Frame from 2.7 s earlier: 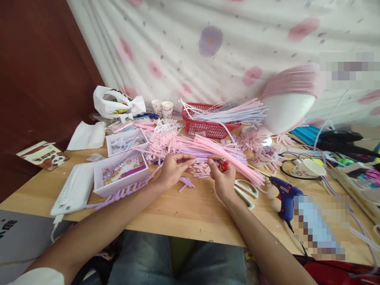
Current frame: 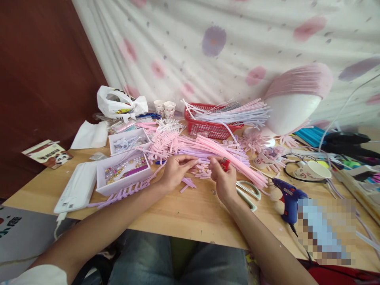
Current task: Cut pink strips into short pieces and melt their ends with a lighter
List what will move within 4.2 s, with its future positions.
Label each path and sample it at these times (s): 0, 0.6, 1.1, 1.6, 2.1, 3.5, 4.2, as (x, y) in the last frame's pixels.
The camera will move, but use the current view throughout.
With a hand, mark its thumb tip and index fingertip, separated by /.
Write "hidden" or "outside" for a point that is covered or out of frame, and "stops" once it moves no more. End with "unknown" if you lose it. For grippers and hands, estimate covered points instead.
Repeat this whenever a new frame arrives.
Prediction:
red lighter: (226, 165) (214, 171) (214, 171) (225, 167) (225, 165) (220, 167) (209, 174)
left hand: (201, 161)/(199, 160) (201, 161)/(199, 159) (202, 162)/(199, 159) (202, 162)/(199, 160) (196, 157)/(197, 159) (187, 176)/(191, 179) (192, 177)/(194, 175)
right hand: (214, 159)/(210, 163) (213, 165)/(210, 176) (213, 164)/(209, 177) (210, 162)/(210, 166) (215, 159)/(220, 172) (210, 163)/(218, 174) (197, 175)/(193, 178)

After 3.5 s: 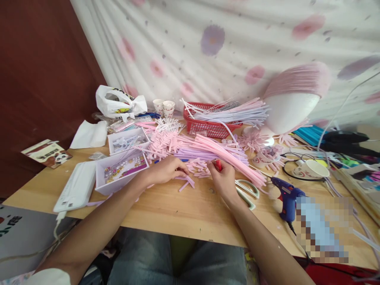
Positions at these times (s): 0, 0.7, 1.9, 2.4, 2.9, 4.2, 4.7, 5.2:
red lighter: (218, 165) (208, 172) (211, 169) (211, 168) (219, 166) (206, 171) (206, 171) (210, 169)
bunch of short purple strip pieces: (188, 182) (188, 182) (181, 188) (180, 188) (180, 188) (181, 182) stops
left hand: (185, 174)/(189, 178) (191, 176)/(192, 174) (187, 174)/(192, 178) (181, 166)/(187, 167) (175, 175)/(176, 179) (179, 190)/(181, 181) (180, 189)/(185, 181) (185, 188)/(183, 181)
right hand: (208, 162)/(216, 173) (195, 174)/(191, 177) (200, 167)/(199, 173) (200, 167)/(201, 174) (206, 163)/(205, 167) (200, 171)/(201, 178) (198, 170)/(199, 177) (200, 167)/(203, 176)

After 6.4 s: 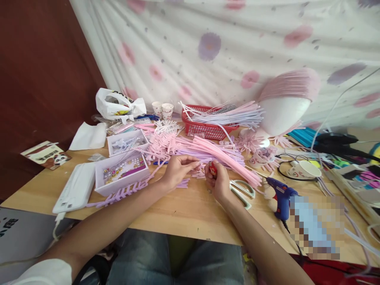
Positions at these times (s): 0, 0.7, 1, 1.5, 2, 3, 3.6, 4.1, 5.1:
red lighter: (213, 169) (213, 171) (217, 168) (220, 166) (222, 166) (220, 168) (223, 165) (212, 171) (221, 169)
right hand: (213, 161)/(209, 175) (212, 164)/(208, 174) (218, 159)/(209, 166) (210, 160)/(212, 172) (210, 161)/(211, 170) (203, 165)/(204, 162) (209, 160)/(212, 165) (211, 164)/(207, 176) unknown

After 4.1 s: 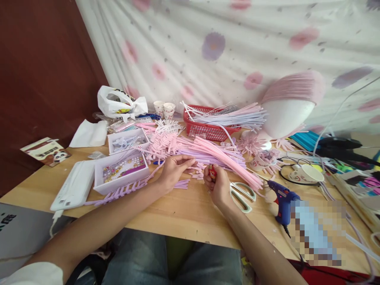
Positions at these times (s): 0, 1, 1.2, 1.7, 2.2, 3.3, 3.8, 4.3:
red lighter: (213, 173) (222, 170) (224, 170) (222, 169) (222, 169) (226, 168) (221, 169) (222, 167)
left hand: (198, 161)/(195, 160) (199, 162)/(196, 161) (199, 162)/(197, 162) (200, 162)/(198, 164) (200, 164)/(198, 165) (199, 164)/(197, 165) (200, 163)/(197, 165) (190, 162)/(193, 161)

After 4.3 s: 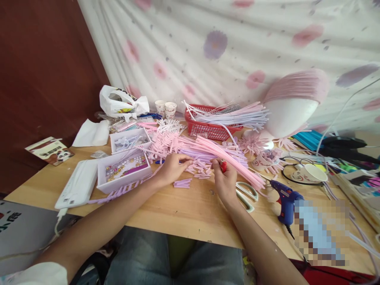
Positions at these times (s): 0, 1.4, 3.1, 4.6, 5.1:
red lighter: (224, 166) (216, 170) (212, 174) (223, 168) (217, 170)
left hand: (192, 161)/(195, 161) (198, 168)/(193, 176) (200, 163)/(197, 162) (201, 165)/(197, 165) (201, 165)/(198, 161)
right hand: (214, 160)/(213, 168) (199, 168)/(198, 171) (211, 167)/(208, 178) (212, 162)/(212, 173) (200, 167)/(200, 170)

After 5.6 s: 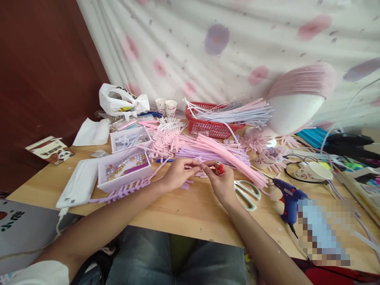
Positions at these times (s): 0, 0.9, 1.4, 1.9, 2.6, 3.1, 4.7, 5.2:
red lighter: (220, 168) hidden hidden (214, 173) (226, 167) (222, 169) (225, 167) hidden
short pink strip piece: hidden hidden hidden hidden hidden hidden (190, 174) (201, 163)
left hand: (207, 169)/(204, 170) (201, 160)/(198, 159) (203, 163)/(200, 162) (204, 165)/(201, 163) (203, 163)/(200, 164) (203, 163)/(201, 165) (188, 175)/(189, 177) (203, 166)/(203, 165)

